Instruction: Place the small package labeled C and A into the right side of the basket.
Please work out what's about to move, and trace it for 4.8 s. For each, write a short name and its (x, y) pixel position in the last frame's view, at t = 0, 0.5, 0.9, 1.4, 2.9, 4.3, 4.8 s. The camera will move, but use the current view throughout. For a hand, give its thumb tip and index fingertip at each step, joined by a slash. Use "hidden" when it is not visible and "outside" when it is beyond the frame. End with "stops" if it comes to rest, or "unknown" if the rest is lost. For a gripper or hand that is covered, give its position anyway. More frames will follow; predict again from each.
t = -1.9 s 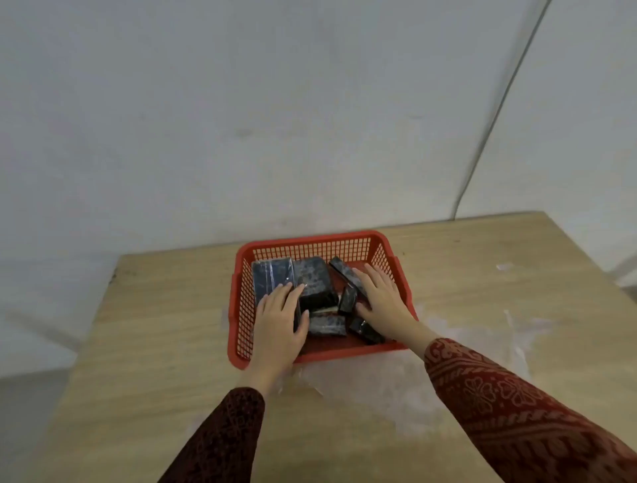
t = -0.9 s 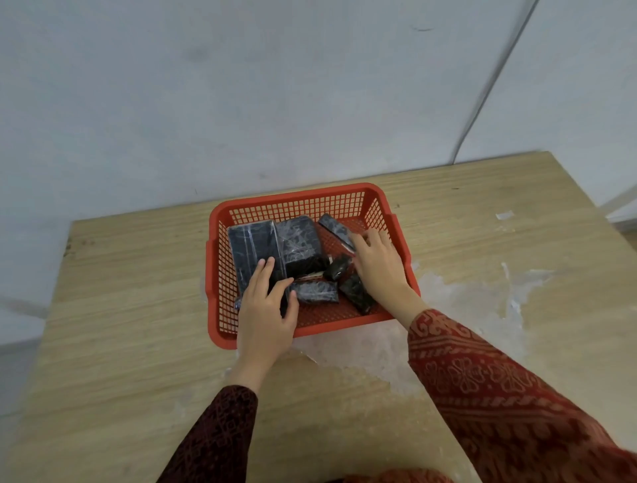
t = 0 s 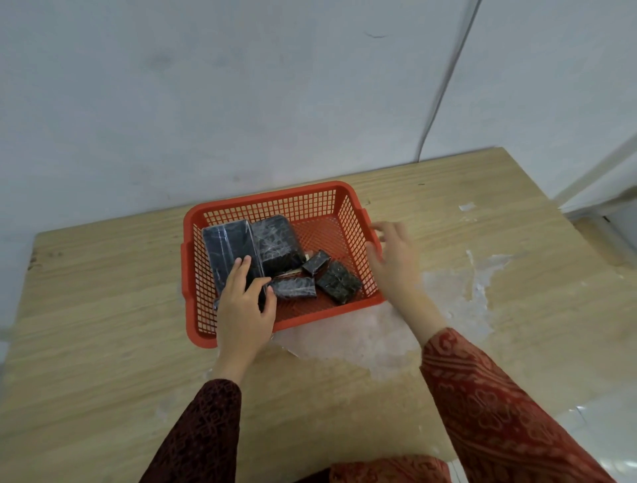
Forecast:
small squarish black package labeled C: (338, 283) (335, 265) (319, 223) (308, 221) (321, 224) stops
tiny black package labeled A: (316, 262) (316, 262) (316, 262) (316, 262) (318, 245) (330, 243) (330, 243)
small oblong black package labeled C: (294, 288) (294, 288) (294, 288) (294, 288) (294, 288) (287, 290) (325, 264)
left hand: (268, 290)/(267, 282) (268, 290)/(267, 283) (268, 290)/(267, 283) (268, 290)/(269, 283) (215, 297)/(218, 289) stops
right hand: (361, 248)/(365, 231) (325, 276)/(339, 256) (321, 225)/(322, 216) (309, 229)/(312, 209) (324, 241)/(326, 236) (298, 306)/(286, 278) (326, 279)/(323, 258)

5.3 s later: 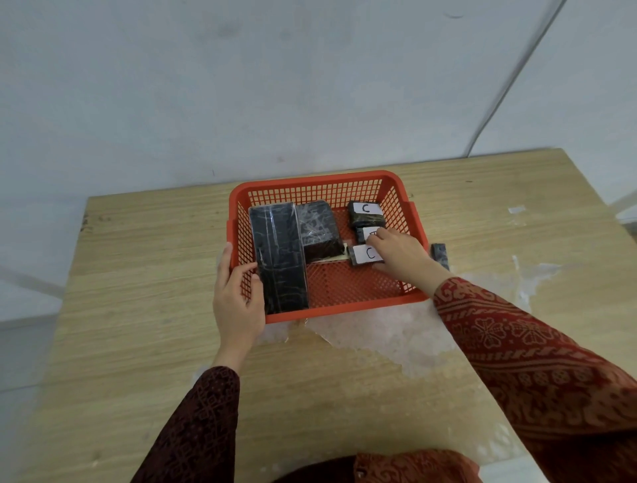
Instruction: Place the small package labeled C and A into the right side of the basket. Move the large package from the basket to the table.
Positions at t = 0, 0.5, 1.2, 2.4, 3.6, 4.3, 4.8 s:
small slim black package labeled A: hidden hidden (285, 285) (270, 283) (373, 272) stops
large long flat black package labeled A: (279, 258) (280, 257) (491, 275) (490, 294) stops
large thick rounded black package labeled A: (316, 229) (316, 229) (316, 229) (316, 229) (316, 229) (291, 234) (306, 219)
left hand: (255, 275)/(259, 268) (249, 274)/(251, 258) (334, 308)/(325, 296) (270, 302)/(260, 282) (295, 306)/(295, 310) (286, 253)/(255, 240) (279, 221)/(258, 204)
right hand: (375, 262)/(372, 241) (290, 281)/(303, 261) (515, 292)/(508, 287) (284, 277)/(273, 266) (381, 275)/(379, 260) (317, 245)/(333, 213) (331, 251)/(339, 193)

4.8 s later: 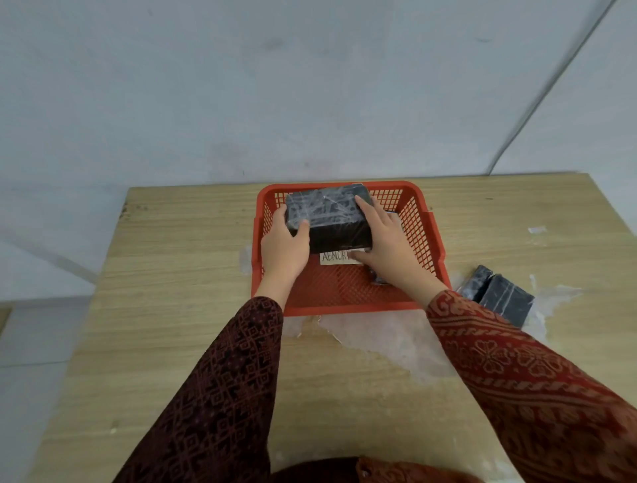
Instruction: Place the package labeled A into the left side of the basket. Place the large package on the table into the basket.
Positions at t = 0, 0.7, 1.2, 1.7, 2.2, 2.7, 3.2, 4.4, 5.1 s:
large long flat black package labeled A: (506, 303) (506, 303) (506, 303) (506, 303) (506, 303) (506, 303) (506, 303) (502, 336) (456, 269)
large thick rounded black package labeled A: (329, 217) (344, 242) (358, 275) (353, 231) (344, 246) (314, 228) stops
left hand: (302, 220)/(283, 204) (319, 252)/(297, 217) (338, 257)/(333, 219) (338, 266)/(315, 242) (308, 251)/(286, 254) (301, 247)/(290, 229) (310, 252)/(289, 224) (487, 388)/(495, 340) (397, 245)/(409, 243)
right hand: (348, 253)/(360, 199) (380, 222)/(380, 216) (370, 266)/(361, 228) (373, 239)/(382, 215) (373, 244)/(378, 234) (348, 236)/(356, 220) (333, 256)/(340, 227) (538, 323)/(537, 301) (504, 259)/(506, 237)

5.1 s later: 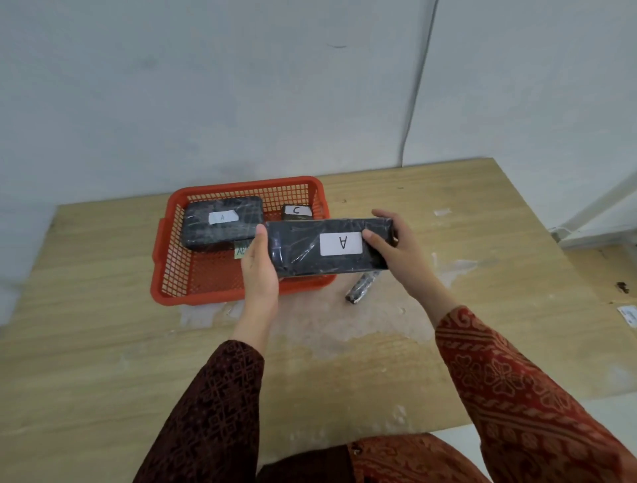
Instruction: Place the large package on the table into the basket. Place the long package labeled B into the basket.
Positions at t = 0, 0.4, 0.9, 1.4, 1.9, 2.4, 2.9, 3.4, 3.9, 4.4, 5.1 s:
long thin black package labeled B: (362, 287) (362, 287) (362, 287) (362, 287) (362, 287) (362, 287) (362, 287) (362, 287) (375, 279) (390, 284) (284, 246)
large long flat black package labeled A: (326, 246) (255, 259) (230, 266) (245, 257) (236, 262) (232, 261) stops
left hand: (258, 227)/(279, 226) (216, 244)/(213, 239) (222, 248)/(213, 247) (217, 287)/(209, 243) (202, 286)/(209, 256) (198, 281)/(208, 254) (231, 281)/(227, 275) (258, 274)/(262, 255) (363, 326)/(369, 295) (362, 286)/(364, 277) (247, 262)/(244, 257)
right hand: (362, 232)/(368, 214) (286, 266)/(297, 259) (258, 230)/(256, 214) (276, 245)/(285, 238) (261, 257)/(278, 257) (259, 262)/(265, 257) (257, 274)/(262, 267) (311, 257)/(305, 242) (402, 282)/(385, 260) (406, 286)/(398, 276) (309, 233)/(310, 222)

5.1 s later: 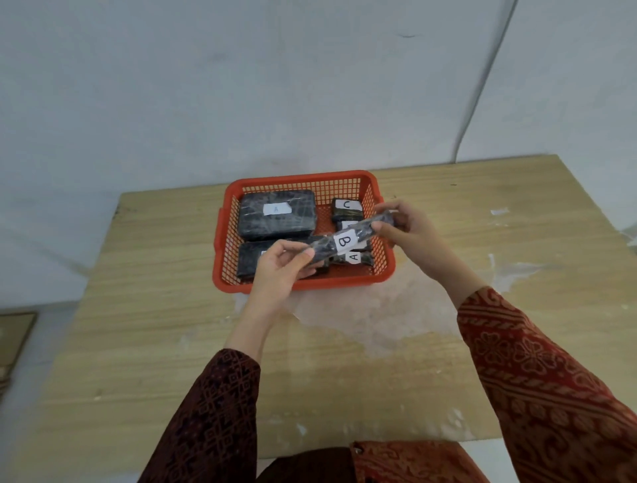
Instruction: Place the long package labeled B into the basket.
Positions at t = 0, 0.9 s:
long thin black package labeled B: (346, 240) (316, 267)
left hand: (312, 254)/(309, 250) (293, 259)/(286, 259)
right hand: (373, 227)/(373, 217) (336, 267)/(329, 261)

